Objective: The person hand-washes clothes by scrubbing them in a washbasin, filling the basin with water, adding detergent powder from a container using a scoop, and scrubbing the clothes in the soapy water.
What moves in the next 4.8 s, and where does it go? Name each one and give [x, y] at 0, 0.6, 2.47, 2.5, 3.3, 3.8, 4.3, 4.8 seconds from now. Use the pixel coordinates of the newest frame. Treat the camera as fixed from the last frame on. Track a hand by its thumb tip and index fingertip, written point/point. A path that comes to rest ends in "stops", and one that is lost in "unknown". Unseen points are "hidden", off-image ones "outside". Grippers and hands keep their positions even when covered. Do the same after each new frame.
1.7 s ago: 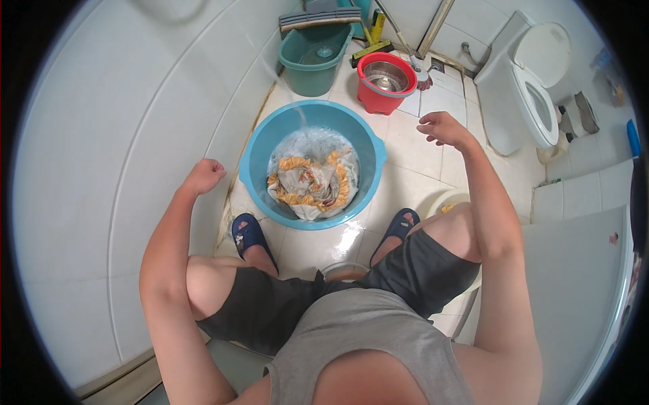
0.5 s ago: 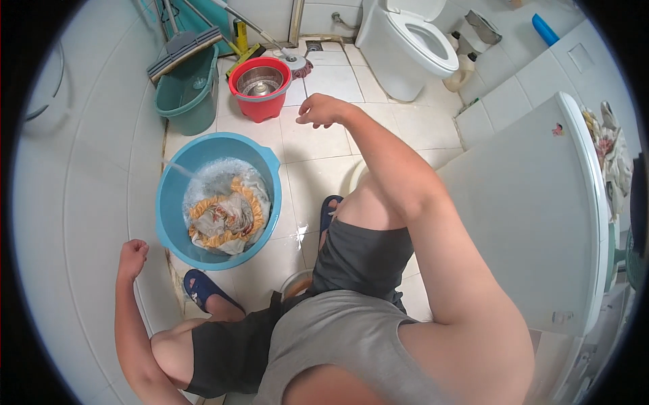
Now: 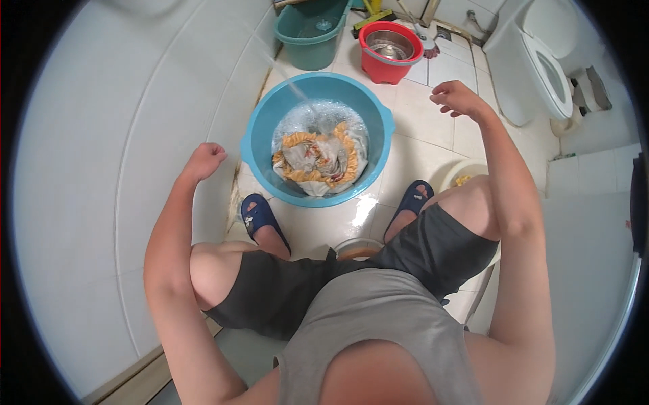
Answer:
left hand: [223, 154]/[221, 156] [224, 154]/[222, 157] [307, 143]/[306, 149] [307, 148]/[305, 152] [299, 146]/[306, 149] [310, 151]/[299, 134] [318, 156]/[311, 153] [306, 144]/[303, 148]
right hand: [431, 97]/[433, 96] [430, 98]/[433, 96] [312, 136]/[323, 136] [318, 136]/[329, 136] [313, 136]/[323, 129] [320, 178]/[321, 137] [320, 166]/[323, 133] [336, 170]/[325, 140]

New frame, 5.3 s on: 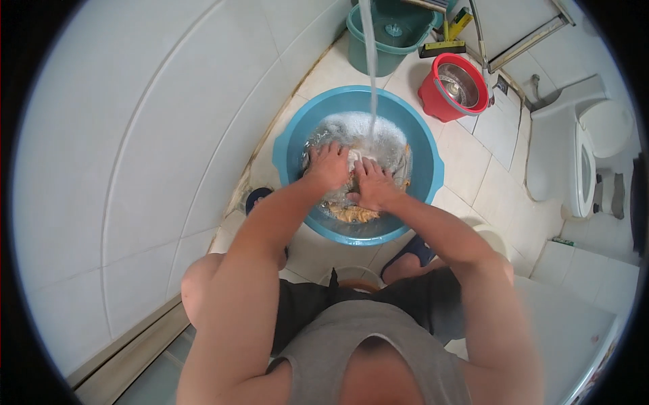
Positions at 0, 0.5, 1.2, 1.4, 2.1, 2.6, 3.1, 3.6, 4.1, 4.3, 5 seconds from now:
white detergent jar with purple label: hidden hidden [207, 287] [207, 287] [217, 273] [221, 252] [227, 231] [226, 228] [200, 202] [249, 215] [357, 262]
white round jar lid: hidden hidden [205, 288] [205, 288] [210, 279] [212, 258] [219, 235] [209, 232] [171, 187] [205, 180] [330, 280]
left hand: [345, 165]/[344, 150] [338, 154]/[335, 152] [256, 145]/[251, 131] [238, 191]/[231, 185] [232, 268]/[210, 275] [229, 252]/[204, 261] [239, 233]/[207, 232] [229, 233]/[198, 230] [197, 207]/[156, 162] [228, 216]/[189, 134] [309, 211]/[337, 191]
right hand: [355, 196]/[358, 162] [355, 196]/[359, 162] [392, 188]/[381, 160] [401, 171]/[394, 153] [373, 193]/[367, 183] [375, 215]/[372, 205] [376, 220]/[375, 211] [362, 213]/[361, 205] [271, 155]/[261, 161] [296, 148]/[241, 165] [385, 202]/[365, 192]

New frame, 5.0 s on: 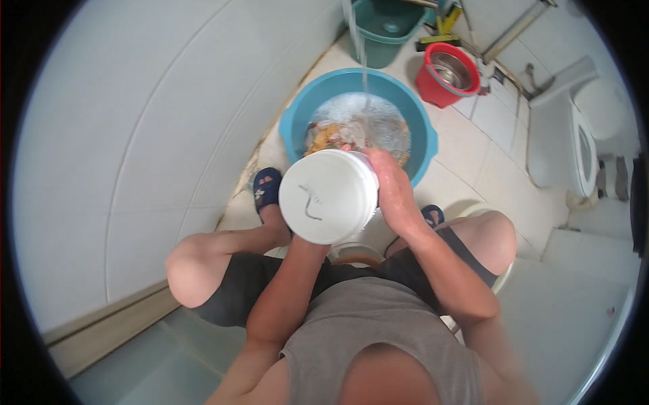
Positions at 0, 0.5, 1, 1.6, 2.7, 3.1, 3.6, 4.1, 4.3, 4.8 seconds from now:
white detergent jar with purple label: [350, 182] [398, 166] [357, 173] [362, 170] [364, 154] [352, 154] [365, 139] [379, 165] [378, 174] [366, 177]
white round jar lid: [323, 197] [433, 157] [330, 186] [394, 169] [524, 186] [491, 261] hidden hidden hidden hidden
small white plastic scoop: hidden hidden hidden hidden [323, 130] [307, 128] [346, 148] [374, 163] [389, 166] [385, 182]
left hand: [310, 167]/[337, 151] [367, 147]/[404, 135] [348, 153]/[383, 134] [325, 149]/[371, 135] [308, 147]/[356, 132] [313, 148]/[351, 125] [315, 135]/[362, 123] [325, 151]/[361, 136] [333, 155]/[368, 144] [336, 157]/[372, 149]
right hand: [379, 149]/[362, 149] [449, 154]/[459, 109] [414, 198]/[407, 117] [402, 197]/[391, 117] [507, 194]/[523, 167] [488, 256]/[483, 254] [421, 322]/[412, 329] [524, 192]/[522, 182] [437, 173]/[409, 165] [417, 166]/[404, 157]

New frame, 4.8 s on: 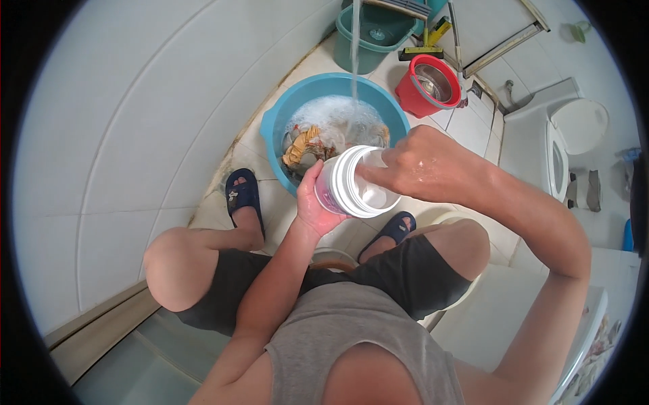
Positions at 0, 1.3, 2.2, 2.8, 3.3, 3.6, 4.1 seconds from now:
white detergent jar with purple label: [354, 182] hidden [334, 164] [265, 143] [273, 143] [287, 144] [318, 166]
small white plastic scoop: [369, 187] [363, 163] [371, 152] [410, 87] [394, 83] [398, 84] [334, 152]
right hand: [401, 173]/[389, 164] [396, 175]/[394, 160] [408, 136]/[406, 146] [432, 92]/[425, 98] [412, 99]/[413, 90] [418, 104]/[419, 94] [362, 168]/[362, 162]

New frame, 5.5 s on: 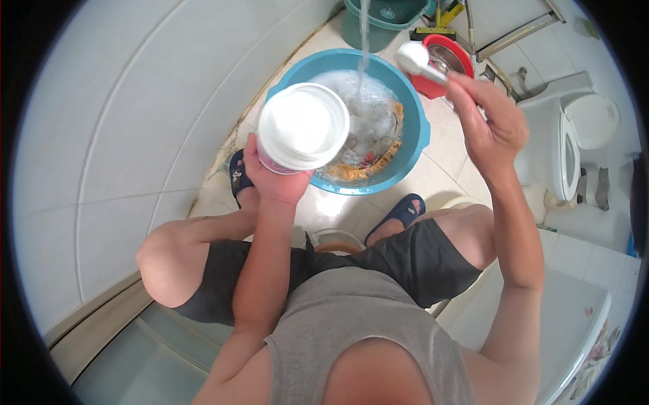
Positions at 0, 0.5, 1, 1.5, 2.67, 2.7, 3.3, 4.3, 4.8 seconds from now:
white detergent jar with purple label: [300, 132] [323, 146] [324, 140] [299, 129] [340, 153] [344, 152] [377, 163] [398, 176] [383, 183]
white round jar lid: hidden hidden hidden hidden hidden hidden [368, 306] [495, 183] [430, 180]
small white plastic scoop: [418, 61] [351, 140] [368, 129] [436, 44] hidden hidden hidden hidden hidden
left hand: [250, 135]/[280, 106] [273, 135]/[311, 108] [269, 134]/[308, 109] [248, 133]/[282, 106] [341, 151]/[372, 135] [345, 150]/[376, 135] [382, 156]/[405, 141] [353, 154]/[401, 144] [341, 157]/[387, 153]
right hand: [449, 92]/[450, 83] [382, 157]/[380, 148] [412, 112]/[406, 117] [454, 84]/[458, 71] [395, 319]/[413, 325] [388, 317]/[408, 322] [358, 308]/[375, 315] [491, 221]/[522, 180] [447, 222]/[423, 141]

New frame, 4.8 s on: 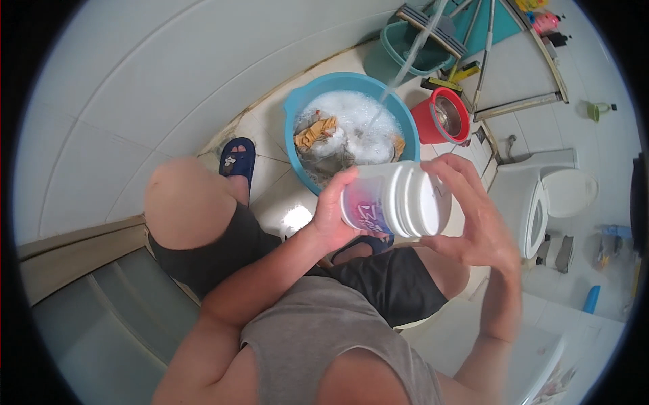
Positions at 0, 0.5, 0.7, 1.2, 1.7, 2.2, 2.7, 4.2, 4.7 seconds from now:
grey floral cloth with orange ruffles: [335, 147] [335, 147] [335, 147] [335, 147] [335, 147] [335, 147] [335, 147] [335, 147] [341, 177]
white detergent jar with purple label: [380, 198] [389, 201] [389, 195] [375, 149] [140, 191] [190, 226] [174, 219] [162, 196] hidden
white round jar lid: [429, 199] [439, 204] [437, 197] [460, 139] [140, 172] [186, 215] [167, 214] [159, 193] hidden
left hand: [353, 167]/[388, 175] [361, 169]/[392, 174] [358, 166]/[393, 171] [316, 108]/[382, 105] [125, 167]/[141, 138] [175, 221]/[186, 211] [177, 218]/[178, 209] [188, 77]/[195, 81] [321, 162]/[342, 128]
right hand: [433, 238]/[433, 167] [429, 233]/[452, 172] [440, 239]/[448, 164] [462, 224]/[473, 64] [219, 107]/[212, 36] [379, 149]/[378, 153] [385, 137]/[383, 138] [389, 106]/[401, 90] [333, 165]/[348, 146]

